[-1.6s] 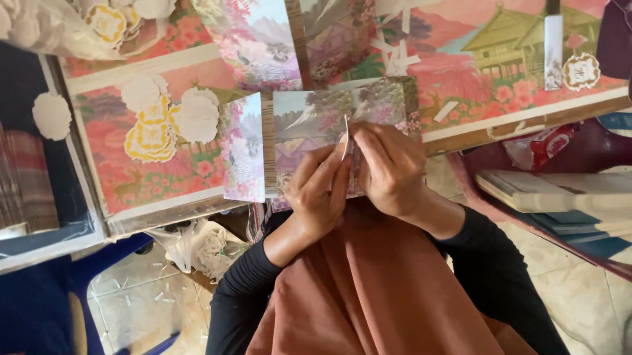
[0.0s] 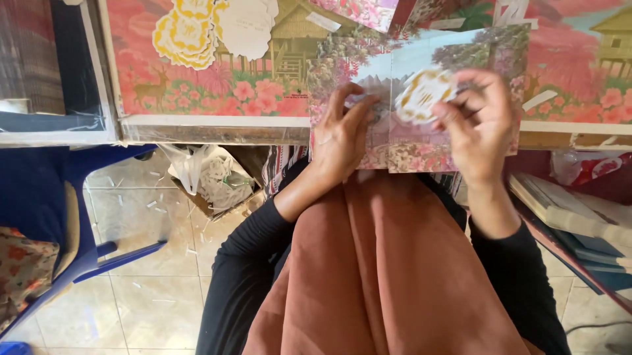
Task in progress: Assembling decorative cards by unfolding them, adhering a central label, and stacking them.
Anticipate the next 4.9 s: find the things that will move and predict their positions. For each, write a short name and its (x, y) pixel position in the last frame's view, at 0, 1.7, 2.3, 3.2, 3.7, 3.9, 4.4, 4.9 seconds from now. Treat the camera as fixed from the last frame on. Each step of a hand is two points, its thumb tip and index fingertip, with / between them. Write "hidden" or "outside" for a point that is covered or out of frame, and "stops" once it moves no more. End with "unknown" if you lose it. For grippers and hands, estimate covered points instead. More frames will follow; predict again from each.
floral landscape folding card: (400, 14) (420, 62) (409, 108) (430, 110) (430, 110) (430, 110) (401, 101) (392, 102)
white and gold monogram label: hidden hidden outside (490, 88) (494, 49) (481, 60) (396, 93) (392, 102)
left hand: (374, 114)/(378, 99) (331, 76)/(336, 68) outside (457, 115)/(462, 115) (455, 83)/(433, 105) (461, 105)/(445, 91) (370, 116)/(364, 72) (375, 97)/(365, 104)
right hand: (434, 95)/(458, 70) (543, 41)/(555, 40) (466, 115)/(451, 86) (480, 73)/(482, 58) (484, 65)/(525, 39) (451, 84)/(461, 71) (414, 85)/(417, 79) (403, 101)/(413, 88)

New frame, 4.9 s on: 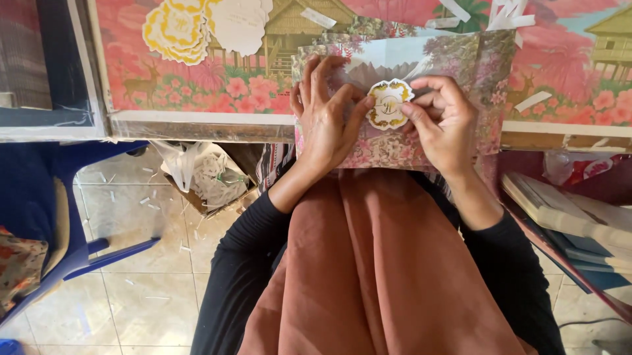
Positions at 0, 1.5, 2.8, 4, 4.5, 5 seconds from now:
floral landscape folding card: hidden hidden (412, 97) (387, 100) (386, 100) (409, 105)
white and gold monogram label: (240, 26) (240, 26) (426, 102) (385, 94) (379, 97) (396, 99)
left hand: (372, 98)/(362, 105) (394, 138)/(393, 91) (423, 118)/(424, 115) (370, 95)/(356, 101) (373, 98)/(348, 106) (387, 101)/(364, 103)

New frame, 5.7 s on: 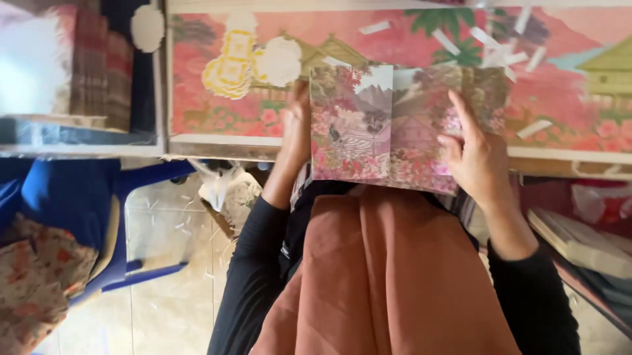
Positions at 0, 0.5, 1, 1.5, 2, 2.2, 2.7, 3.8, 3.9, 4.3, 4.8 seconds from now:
floral landscape folding card: (393, 128) (394, 122) (394, 114) (394, 114) (386, 109) (387, 119) (395, 124) (401, 126) (400, 126) hidden hidden
white and gold monogram label: (281, 61) (287, 51) (411, 101) (439, 105) (433, 92) (414, 108) (395, 123) (395, 121) (395, 121) hidden hidden
left hand: (311, 96)/(304, 97) (287, 62)/(266, 54) (402, 122)/(410, 109) (424, 124)/(430, 108) (356, 100)/(338, 62) (364, 126)/(353, 77) (379, 119)/(367, 127) (385, 123)/(367, 119) (383, 121)/(365, 115) (259, 52)/(235, 42) (217, 38)/(229, 40)
right hand: (443, 137)/(453, 87) (450, 133)/(450, 109) (427, 97)/(439, 74) (472, 94)/(473, 92) (441, 100)/(453, 104) (429, 109)/(433, 115) (403, 119)/(410, 109) unknown

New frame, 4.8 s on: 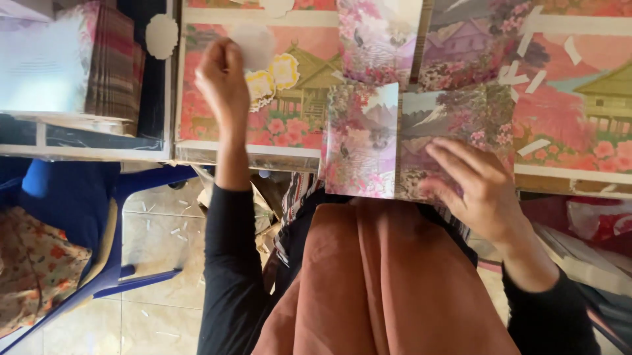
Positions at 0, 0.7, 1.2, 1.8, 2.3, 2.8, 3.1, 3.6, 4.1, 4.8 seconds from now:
floral landscape folding card: (415, 143) (407, 139) (407, 139) (407, 139) (410, 139) (405, 139) (405, 140) (406, 139) (390, 132) hidden
floral landscape folding card: hidden (583, 85) (583, 85) (583, 85) (583, 85) (583, 85) (583, 85) (603, 74) (507, 134) (410, 144)
white and gold monogram label: (252, 47) (474, 149) (504, 133) (450, 118) (418, 129) (403, 135) (403, 138) (407, 140) (407, 140) hidden
left hand: (232, 49)/(244, 51) (424, 154)/(411, 168) (456, 155)/(462, 153) (428, 136)/(421, 150) (386, 135)/(384, 140) (394, 144)/(377, 152) (395, 147)/(375, 153) (394, 149)/(375, 142) (460, 223)/(468, 153) (364, 146)/(337, 113)
right hand: (420, 185)/(428, 145) (466, 143)/(479, 122) (481, 139)/(482, 122) (513, 115)/(546, 109) (436, 136)/(440, 131) (419, 141)/(424, 128) (408, 144)/(411, 133) outside (549, 195)/(575, 184) (469, 163)/(485, 129)

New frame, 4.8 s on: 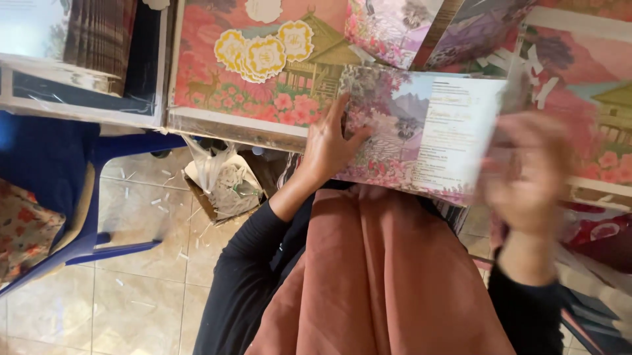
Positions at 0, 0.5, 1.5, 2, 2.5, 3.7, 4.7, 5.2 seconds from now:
white and gold monogram label: (263, 9) outside (427, 121) (452, 123) (446, 122) (426, 128) (400, 134) (428, 125)
white adhesive backing strip: hidden hidden hidden hidden hidden (473, 108) (473, 108) (618, 103)
left hand: (369, 131)/(345, 92) (281, 4)/(265, 4) (421, 139)/(418, 105) (439, 140)/(440, 134) (430, 125)/(408, 148) (390, 125)/(389, 108) (394, 127)/(373, 135) (397, 142)/(392, 120)
right hand: (481, 158)/(503, 124) (406, 148)/(428, 118) (441, 134)/(456, 106) (460, 115)/(464, 100) (500, 106)/(515, 93) (440, 130)/(445, 130) (407, 134)/(416, 124) (544, 109)/(566, 99)

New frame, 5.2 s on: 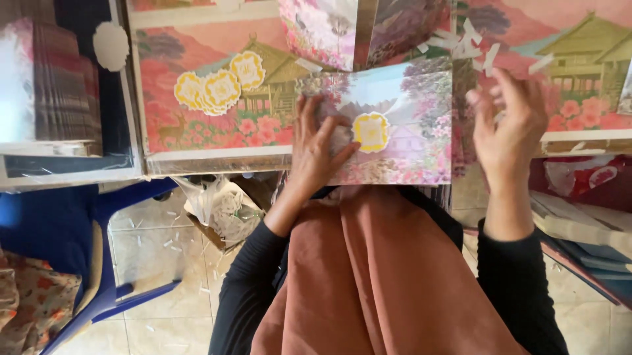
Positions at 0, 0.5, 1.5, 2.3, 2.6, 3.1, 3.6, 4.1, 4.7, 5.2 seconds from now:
floral landscape folding card: (375, 126) (380, 129) (389, 121) (381, 112) (383, 116) hidden hidden hidden hidden hidden
floral landscape folding card: (365, 32) (365, 32) (365, 32) (358, 21) (436, 23) (384, 122) (390, 121) (383, 116) stops
white and gold monogram label: hidden outside (347, 129) (347, 124) (343, 123) (257, 84) (363, 100) (357, 104) (377, 116) (394, 98)
left hand: (356, 143)/(345, 124) (240, 7)/outside (325, 132)/(338, 126) (356, 150)/(344, 108) (332, 130)/(340, 120) (275, 98)/(263, 88) (368, 118)/(378, 118) (350, 114)/(361, 109) (379, 133)/(380, 108) (378, 123)/(384, 97)
right hand: (478, 84)/(494, 72) (394, 143)/(403, 98) (429, 88)/(426, 75) (420, 16)/(427, 4) outside (445, 117)/(442, 99) (417, 116)/(416, 99) (370, 117)/(377, 102) (386, 106)/(381, 108) (407, 114)/(441, 86)

